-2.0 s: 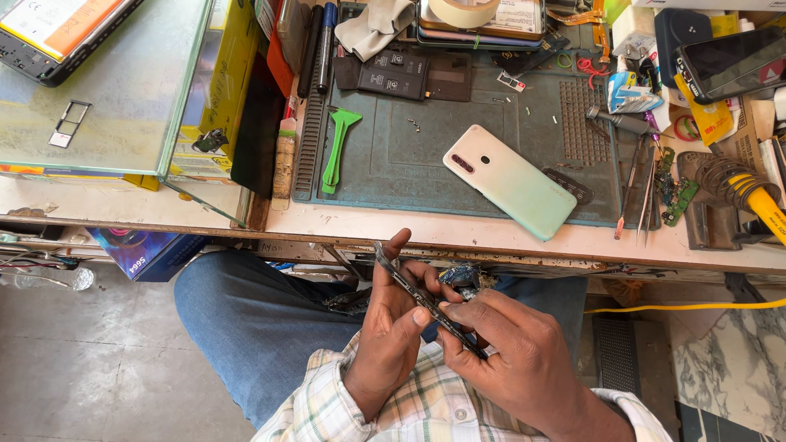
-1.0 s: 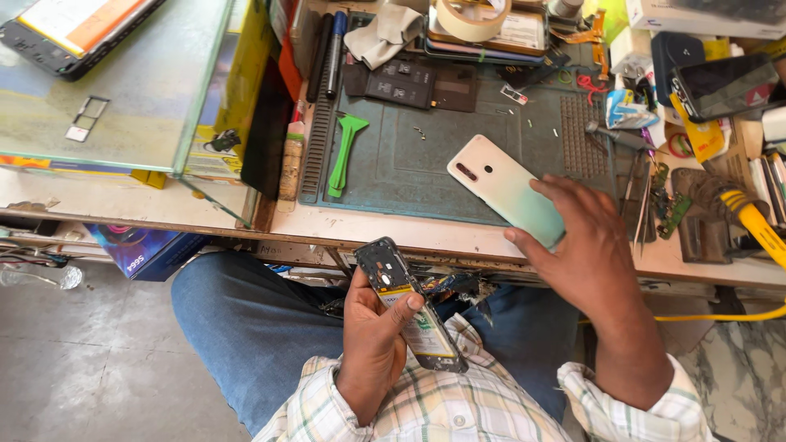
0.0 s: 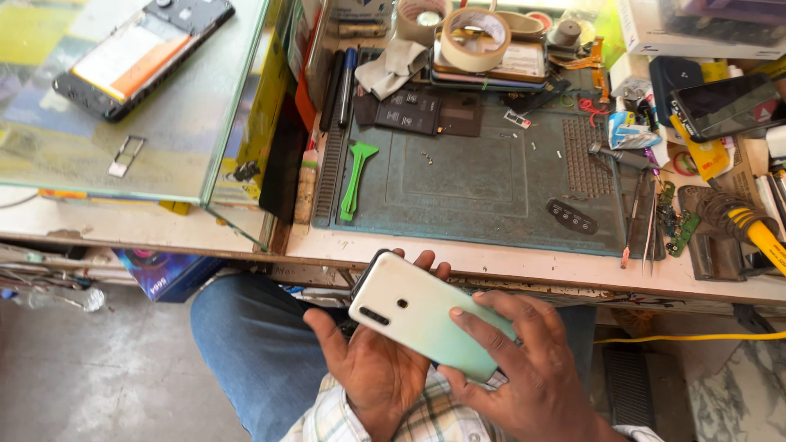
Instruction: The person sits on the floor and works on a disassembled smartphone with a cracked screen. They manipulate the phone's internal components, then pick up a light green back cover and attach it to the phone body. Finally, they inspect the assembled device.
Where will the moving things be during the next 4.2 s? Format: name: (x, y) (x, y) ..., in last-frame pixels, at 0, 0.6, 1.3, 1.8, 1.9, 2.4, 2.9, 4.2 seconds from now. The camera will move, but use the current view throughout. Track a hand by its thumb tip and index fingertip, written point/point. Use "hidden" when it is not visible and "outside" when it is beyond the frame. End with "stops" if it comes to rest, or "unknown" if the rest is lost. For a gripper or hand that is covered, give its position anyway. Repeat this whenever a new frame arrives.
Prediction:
black smartphone with cracked screen: (424, 316) (424, 317) (427, 327) (422, 351) (425, 350) (413, 339) (408, 322) (450, 316)
light green phone back cover: (432, 317) (426, 319) (421, 330) (420, 350) (424, 350) (412, 345) (408, 319) (448, 317)
left hand: (304, 315)/(397, 255) (310, 319)/(387, 264) (361, 316)/(385, 284) (374, 341)/(393, 323) (382, 336)/(395, 316) (384, 341)/(379, 310) (380, 305)/(372, 292) (388, 251)/(402, 257)
right hand: (449, 375)/(459, 312) (437, 381)/(446, 323) (465, 360)/(468, 314) (453, 385)/(464, 364) (454, 382)/(466, 364) (447, 391)/(454, 350) (464, 368)/(459, 337) (466, 348)/(462, 301)

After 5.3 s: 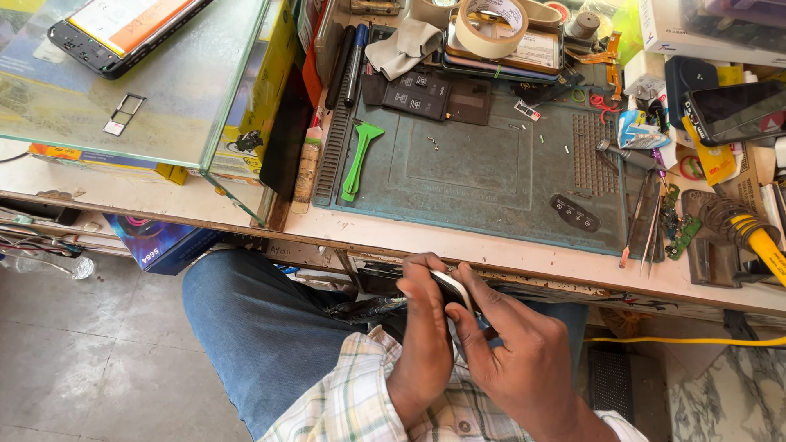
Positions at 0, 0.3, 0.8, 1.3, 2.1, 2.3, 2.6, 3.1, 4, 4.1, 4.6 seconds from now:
black smartphone with cracked screen: (452, 298) (465, 294) (499, 331) (504, 330) (497, 319) (500, 320) (511, 329) (522, 336) (487, 275) (485, 279) (477, 282)
light green phone back cover: (457, 290) (467, 283) (501, 300) (500, 310) (497, 319) (500, 320) (511, 329) (522, 336) (484, 276) (482, 280) (477, 282)
left hand: (396, 282)/(450, 271) (438, 281)/(458, 259) (476, 331)/(469, 330) (471, 339)/(481, 326) (449, 314)/(476, 307) (454, 316)/(479, 312) (463, 326)/(485, 314) (476, 336)/(499, 328) (456, 299)/(477, 286) (453, 300)/(473, 293) (451, 309)/(457, 323)
right hand: (452, 310)/(466, 263) (471, 300)/(478, 268) (534, 317)/(522, 282) (578, 300)/(551, 283) (537, 337)/(527, 231) (539, 333)/(528, 234) (548, 348)/(544, 243) (558, 357)/(555, 248) (464, 335)/(503, 245) (464, 336)/(499, 246) (460, 341)/(511, 239)

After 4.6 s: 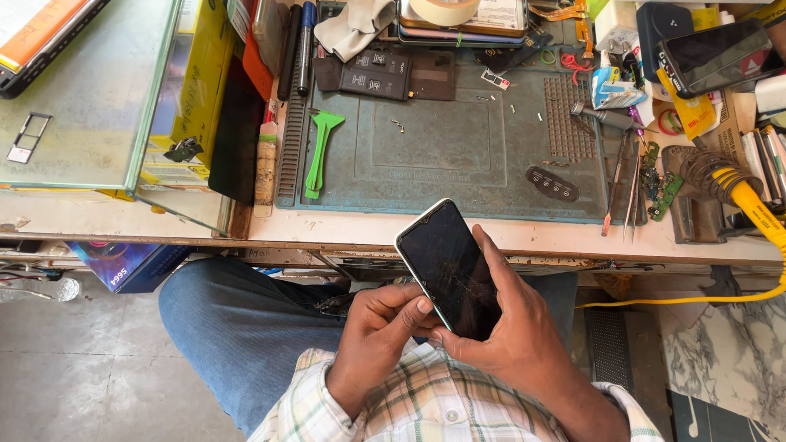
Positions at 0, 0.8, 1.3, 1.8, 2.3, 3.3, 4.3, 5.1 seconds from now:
black smartphone with cracked screen: (452, 273) (443, 281) (440, 283) (442, 284) (442, 285) (440, 291) (437, 292) (444, 291)
light green phone back cover: (452, 273) (443, 281) (440, 283) (442, 284) (442, 285) (440, 291) (437, 292) (444, 291)
left hand: (428, 302)/(436, 316) (420, 311)/(429, 317) (421, 309)/(433, 315) (397, 294)/(367, 228) (404, 298)/(390, 237) (404, 305)/(391, 245) (396, 291)/(379, 228) (408, 297)/(393, 232)
right hand: (438, 337)/(482, 224) (444, 343)/(482, 226) (449, 341)/(481, 225) (443, 349)/(475, 228) (443, 346)/(475, 223) (436, 347)/(477, 242) (467, 352)/(467, 261) (453, 313)/(456, 277)

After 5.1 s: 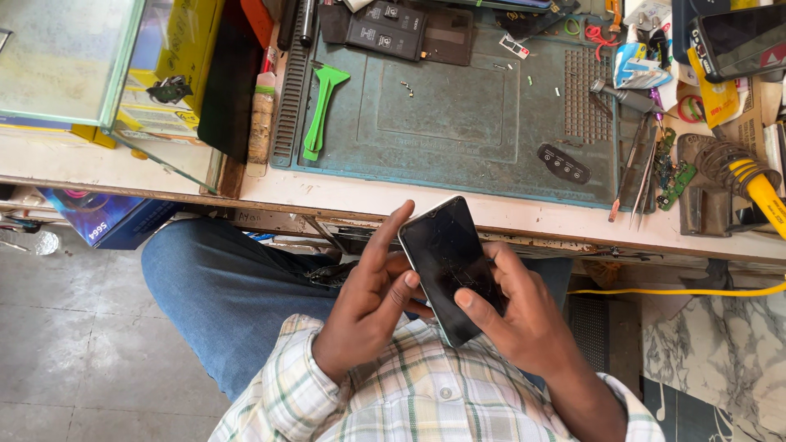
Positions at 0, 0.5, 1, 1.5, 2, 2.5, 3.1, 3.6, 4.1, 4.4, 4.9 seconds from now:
black smartphone with cracked screen: (452, 270) (464, 273) (452, 272) (451, 272) (451, 273) (446, 269) (438, 268) (430, 264) (440, 264) stops
light green phone back cover: (452, 270) (464, 273) (452, 272) (451, 272) (451, 273) (446, 269) (438, 268) (430, 264) (440, 264) stops
left hand: (415, 274)/(403, 205) (432, 287)/(422, 218) (415, 274)/(402, 208) (415, 275)/(400, 209) (412, 273)/(398, 207) (404, 271)/(390, 203) (390, 263)/(379, 205) (382, 258)/(369, 198) (396, 268)/(381, 205) (396, 264)/(379, 208) (400, 273)/(383, 211)
right hand: (460, 293)/(464, 257) (466, 268)/(470, 264) (480, 265)/(465, 274) (456, 282)/(457, 264) (484, 274)/(457, 260) (487, 293)/(460, 257) (462, 308)/(461, 243) (472, 322)/(464, 251) (431, 343)/(466, 235) (433, 342)/(473, 236) (435, 340)/(475, 236)

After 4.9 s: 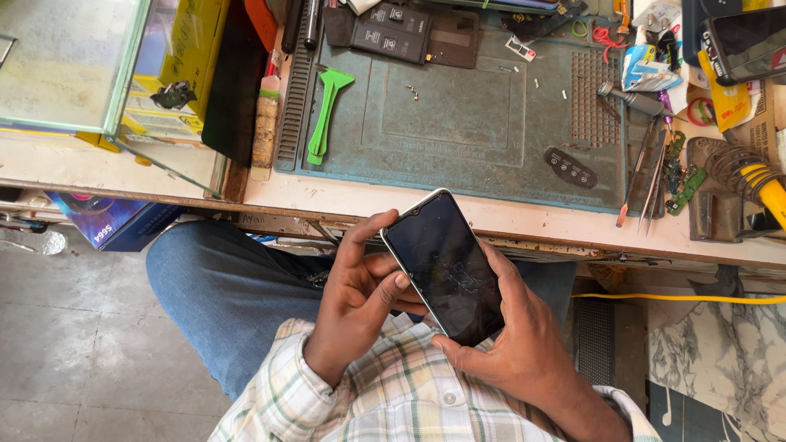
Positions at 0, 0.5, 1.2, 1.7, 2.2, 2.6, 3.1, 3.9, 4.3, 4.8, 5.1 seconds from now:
left hand: (404, 275)/(389, 212) (403, 277)/(390, 213) (416, 290)/(391, 207) (413, 290)/(391, 215) (412, 289)/(389, 213) (406, 289)/(388, 216) (401, 274)/(386, 218) (403, 278)/(391, 213) (395, 290)/(384, 220) (395, 291)/(376, 234) (396, 297)/(376, 236)
right hand: (439, 343)/(481, 238) (439, 345)/(482, 239) (440, 342)/(476, 241) (440, 343)/(479, 239) (438, 342)/(479, 240) (440, 345)/(479, 242) (438, 348)/(476, 243) (437, 344)/(480, 240) (439, 355)/(470, 249) stops

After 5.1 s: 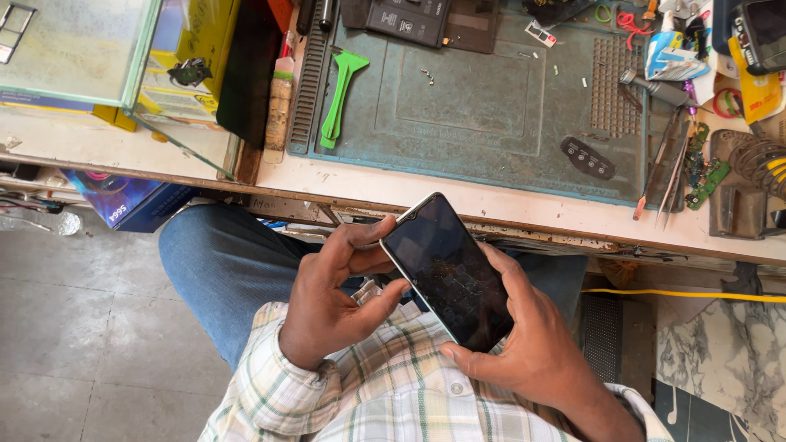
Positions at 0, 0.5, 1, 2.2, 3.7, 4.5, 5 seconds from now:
black smartphone with cracked screen: (448, 274) (449, 272) (452, 294) (466, 263) (456, 263) (454, 259) (451, 258)
light green phone back cover: (448, 274) (446, 275) (443, 297) (466, 263) (456, 263) (454, 259) (451, 258)
left hand: (405, 289)/(386, 226) (401, 272)/(394, 214) (422, 278)/(425, 230) (415, 270)/(407, 197) (420, 283)/(400, 209) (420, 288)/(398, 202) (431, 287)/(392, 194)
right hand: (446, 350)/(477, 245) (450, 353)/(468, 249) (493, 360)/(447, 277) (460, 336)/(496, 236) (453, 334)/(490, 230) (447, 331)/(498, 229) (442, 323)/(495, 229)

